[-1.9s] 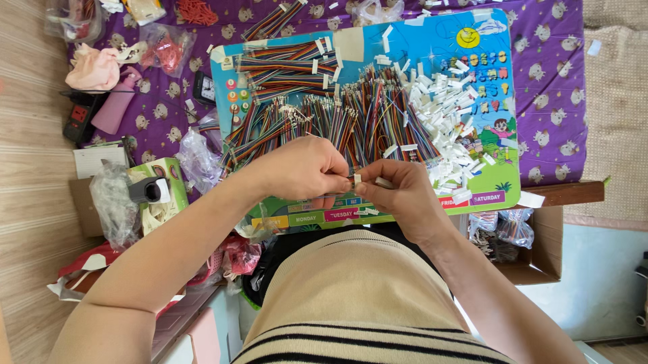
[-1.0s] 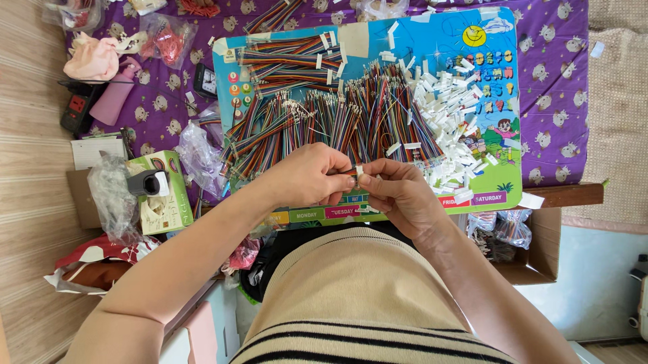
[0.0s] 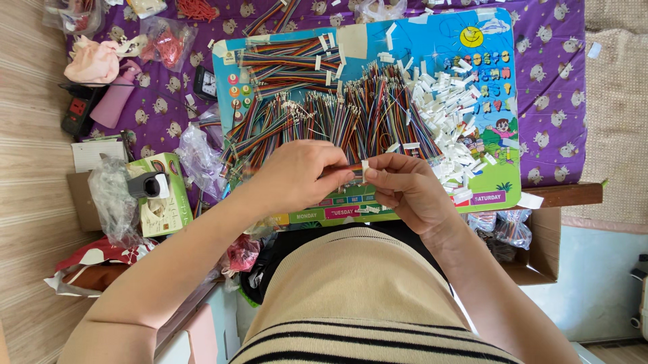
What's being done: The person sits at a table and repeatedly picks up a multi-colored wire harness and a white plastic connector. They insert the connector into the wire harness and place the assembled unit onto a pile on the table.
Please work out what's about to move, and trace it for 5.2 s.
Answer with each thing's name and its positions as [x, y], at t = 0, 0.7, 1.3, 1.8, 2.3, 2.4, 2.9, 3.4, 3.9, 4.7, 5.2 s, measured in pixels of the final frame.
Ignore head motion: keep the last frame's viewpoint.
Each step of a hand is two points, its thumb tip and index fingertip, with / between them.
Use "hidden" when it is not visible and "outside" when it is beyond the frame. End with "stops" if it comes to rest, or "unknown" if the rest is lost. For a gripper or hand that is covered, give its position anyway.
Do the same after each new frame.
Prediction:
multi-colored wire harness: [349, 170] [348, 149] hidden hidden hidden hidden hidden hidden hidden hidden hidden
white plastic connector: [364, 167] [362, 147] hidden hidden hidden hidden hidden hidden hidden hidden hidden
multi-colored wire harness: hidden hidden [341, 146] [347, 149] [351, 143] [348, 149] [377, 131] [371, 115] [353, 127] [338, 191] [335, 189]
white plastic connector: hidden hidden hidden hidden [378, 194] [386, 199] [407, 187] hidden hidden hidden hidden
left hand: [353, 178]/[340, 171] [347, 147]/[334, 149] [334, 172]/[323, 170] [337, 148]/[346, 165] [343, 152]/[350, 155] [342, 157]/[347, 159] [333, 138]/[341, 135] [375, 161]/[390, 162] [365, 147]/[379, 135] [375, 158]/[366, 172] [371, 161]/[370, 168]
right hand: [373, 171]/[371, 166] [370, 161]/[365, 161] [337, 180]/[343, 184] [361, 165]/[372, 176] [360, 168]/[349, 175] [368, 174]/[366, 184] [392, 166]/[400, 182] [378, 167]/[378, 180] [370, 179]/[367, 190] [391, 133]/[376, 143] [397, 140]/[384, 151]

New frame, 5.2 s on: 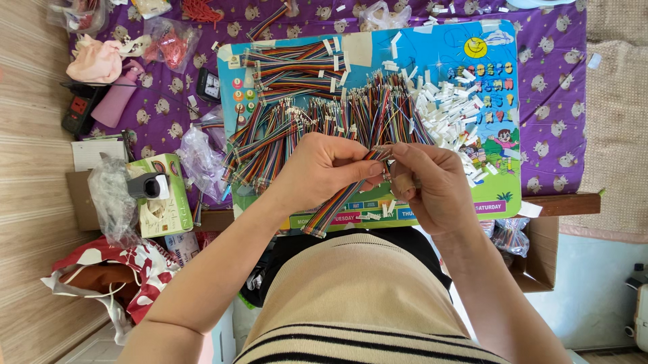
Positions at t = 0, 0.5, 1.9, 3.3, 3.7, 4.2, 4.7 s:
multi-colored wire harness: [341, 196] [344, 200] [327, 207] [298, 207] [297, 207] [297, 203] [297, 202]
left hand: [378, 169]/[377, 176] [374, 173]/[374, 178] [364, 172]/[368, 182] [349, 200]/[345, 207] stops
right hand: [404, 149]/[391, 160] [402, 146]/[397, 175] [386, 151]/[367, 162] [377, 187]/[368, 182] [374, 192]/[366, 186] [376, 195]/[372, 187] [371, 192]/[367, 184]

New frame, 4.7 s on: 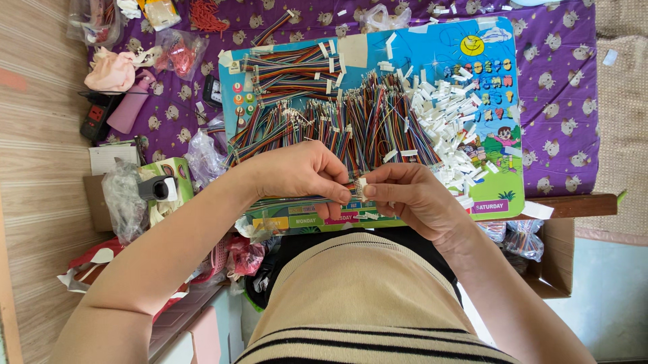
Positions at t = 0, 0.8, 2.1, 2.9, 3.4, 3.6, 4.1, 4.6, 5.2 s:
multi-colored wire harness: [299, 200] [303, 203] [328, 197] [344, 189] [346, 184] [340, 182] [332, 151] hidden hidden
white plastic connector: [361, 187] [362, 189] [365, 181] [358, 185] [359, 182] [356, 178] [348, 151] hidden hidden
multi-colored wire harness: hidden hidden hidden hidden hidden hidden hidden [338, 174] [381, 140]
left hand: [349, 200]/[346, 206] [348, 201]/[344, 207] [352, 193]/[346, 205] [345, 198]/[336, 210] [352, 193]/[341, 207] [343, 191]/[331, 200] [331, 155]/[324, 156] [332, 149]/[328, 148] [367, 151]/[390, 143]
right hand: [373, 190]/[369, 182] [370, 192]/[368, 186] [368, 188]/[365, 182] [362, 190]/[357, 185] [363, 186]/[358, 182] [362, 184]/[357, 179] [369, 168]/[367, 169] [344, 204]/[347, 212] [399, 184]/[404, 195]

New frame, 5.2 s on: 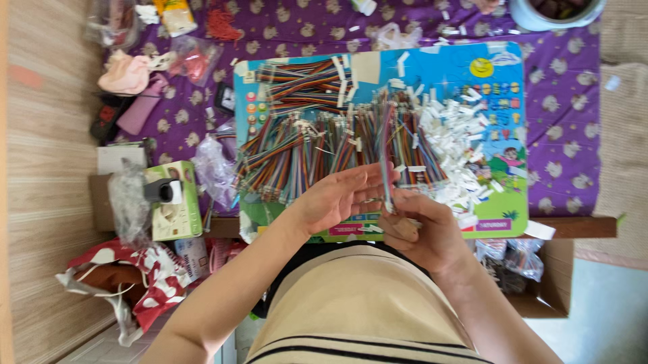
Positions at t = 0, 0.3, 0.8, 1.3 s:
multi-colored wire harness: [386, 157] [367, 147] [374, 138] [357, 142]
left hand: [371, 167]/[394, 159] [377, 180]/[364, 188] [380, 166]/[390, 164] [361, 135]/[371, 137]
right hand: [402, 200]/[406, 212] [389, 193]/[384, 213] [379, 196]/[376, 208] [369, 206]/[372, 219]

